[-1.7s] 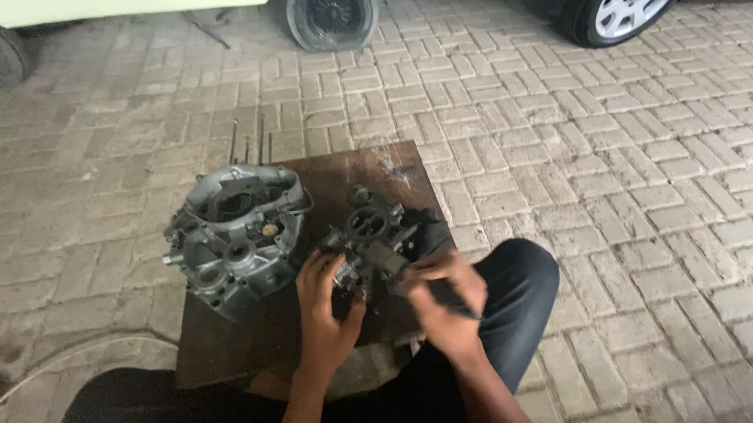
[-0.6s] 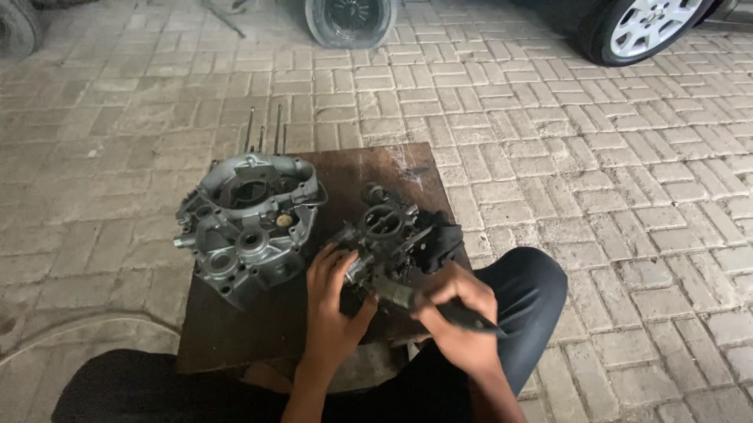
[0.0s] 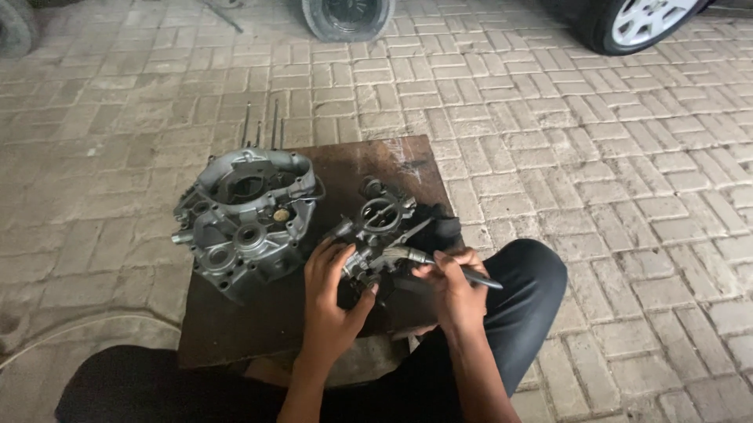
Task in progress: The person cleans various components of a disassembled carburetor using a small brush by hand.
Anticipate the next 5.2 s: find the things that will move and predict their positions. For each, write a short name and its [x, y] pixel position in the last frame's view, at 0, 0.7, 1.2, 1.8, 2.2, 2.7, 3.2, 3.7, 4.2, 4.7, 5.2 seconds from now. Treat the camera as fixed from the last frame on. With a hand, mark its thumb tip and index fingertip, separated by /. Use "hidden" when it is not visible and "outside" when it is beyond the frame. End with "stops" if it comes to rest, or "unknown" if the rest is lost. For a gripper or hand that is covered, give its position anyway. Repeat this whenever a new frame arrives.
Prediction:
small black-handled brush: [442, 266] [440, 284] [450, 277] [441, 281] [443, 282] [439, 280] [443, 275] [436, 282] [447, 279] [454, 277] [458, 297]
right hand: [438, 255]/[451, 267] [432, 271]/[436, 286] [445, 266]/[455, 281] [438, 271]/[450, 283] [439, 266]/[438, 285] [436, 268]/[439, 288] [444, 265]/[447, 277] [435, 274]/[443, 289] [446, 268]/[448, 286] [455, 264]/[459, 282] [449, 280]/[459, 304]

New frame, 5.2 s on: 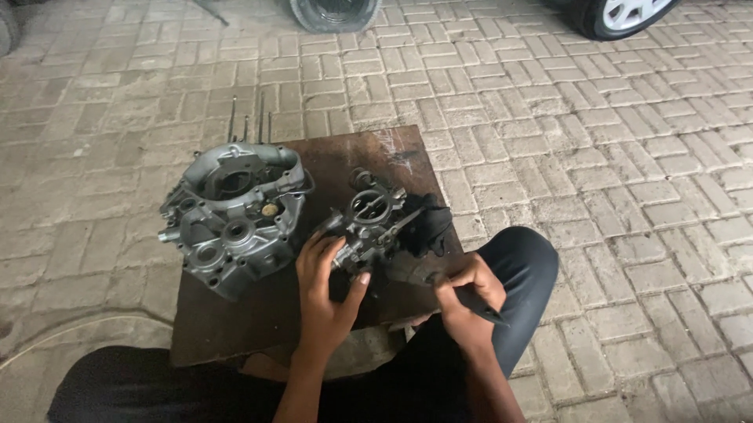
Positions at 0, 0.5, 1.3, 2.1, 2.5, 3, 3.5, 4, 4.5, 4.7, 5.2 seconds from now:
small black-handled brush: [452, 289] [410, 296] [454, 277] [431, 287] [444, 255] [445, 221] [453, 256] [428, 280] [442, 266] [437, 276] [425, 257]
left hand: [365, 276]/[347, 243] [365, 276]/[347, 241] [362, 275]/[346, 244] [323, 273]/[310, 266] [344, 266]/[325, 264] [342, 230]/[323, 234] [346, 210]/[331, 217] [350, 260]/[335, 224] [355, 263]/[337, 223] [355, 262]/[335, 222] [350, 261]/[340, 243]
right hand: [442, 273]/[452, 296] [395, 285]/[408, 303] [441, 265]/[446, 280] [417, 276]/[433, 291] [426, 244]/[439, 253] [424, 214]/[434, 217] [441, 250]/[452, 253] [416, 280]/[417, 281] [422, 257]/[435, 259] [423, 265]/[438, 273] [404, 256]/[417, 253]

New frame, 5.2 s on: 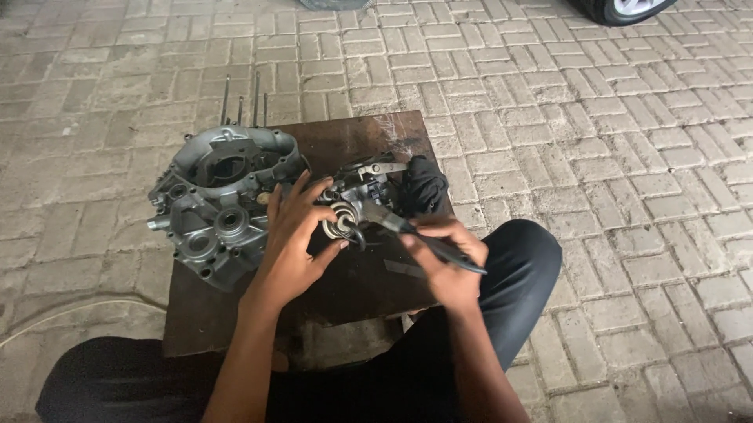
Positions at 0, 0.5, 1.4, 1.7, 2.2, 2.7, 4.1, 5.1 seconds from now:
small black-handled brush: [424, 239] [414, 237] [423, 236] [418, 259] [401, 279] [436, 256] [438, 271] [428, 257]
metal carburetor: [362, 201] [363, 202] [364, 203] [363, 211] [359, 220] [358, 218] [362, 216] [368, 228]
left hand: [346, 242]/[335, 223] [347, 244]/[334, 225] [348, 245]/[336, 225] [338, 257]/[332, 243] [311, 265]/[314, 266] [311, 263]/[312, 266] [333, 253]/[362, 237] [339, 284]/[363, 274]
right hand: [402, 237]/[415, 235] [392, 242]/[407, 236] [404, 236]/[417, 240] [400, 255]/[414, 257] [381, 273]/[391, 278] [428, 251]/[436, 258] [427, 264]/[440, 272] [410, 254]/[419, 258]

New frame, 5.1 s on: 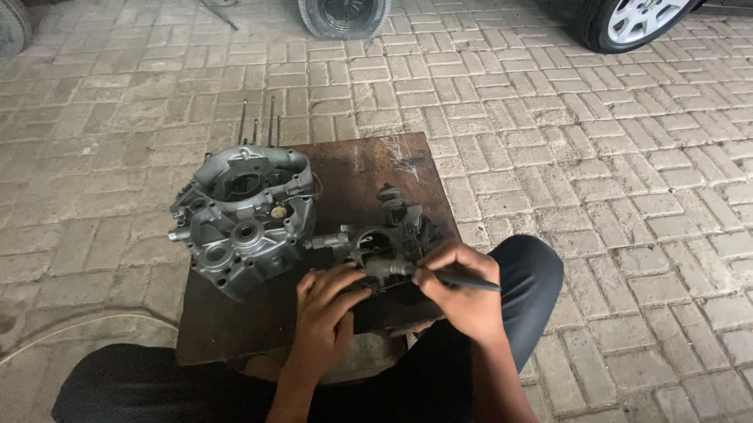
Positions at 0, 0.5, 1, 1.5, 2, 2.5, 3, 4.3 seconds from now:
small black-handled brush: [433, 275] [429, 258] [425, 269] [421, 265] [416, 277] [451, 272] [472, 260] [477, 239]
left hand: [347, 301]/[369, 292] [385, 290]/[366, 252] [387, 288]/[357, 241] [386, 284]/[359, 238] [386, 284]/[360, 238] [386, 287]/[363, 245] [385, 294]/[367, 261] [383, 292]/[367, 262]
right hand: [416, 272]/[425, 276] [416, 254]/[426, 259] [408, 273]/[419, 273] [412, 261]/[420, 269] [402, 277]/[411, 284] [439, 264]/[449, 270] [459, 256]/[465, 257] [468, 228]/[474, 239]

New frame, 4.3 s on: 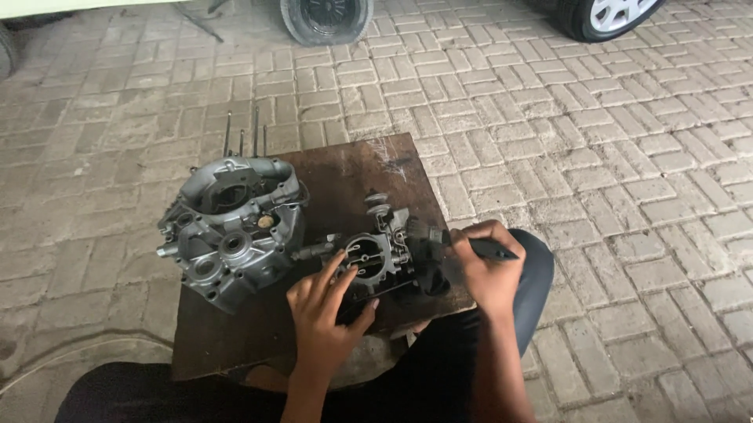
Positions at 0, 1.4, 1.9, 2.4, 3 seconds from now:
small black-handled brush: [465, 242] [450, 286] [438, 283] [446, 266] [440, 269]
left hand: [376, 300]/[357, 271] [375, 300]/[357, 274] [375, 282]/[357, 252] [375, 276]/[355, 238] [374, 278]/[355, 236]
right hand: [456, 232]/[462, 243] [437, 279]/[451, 293] [430, 278]/[439, 295] [434, 255]/[448, 271] [428, 261]/[441, 271]

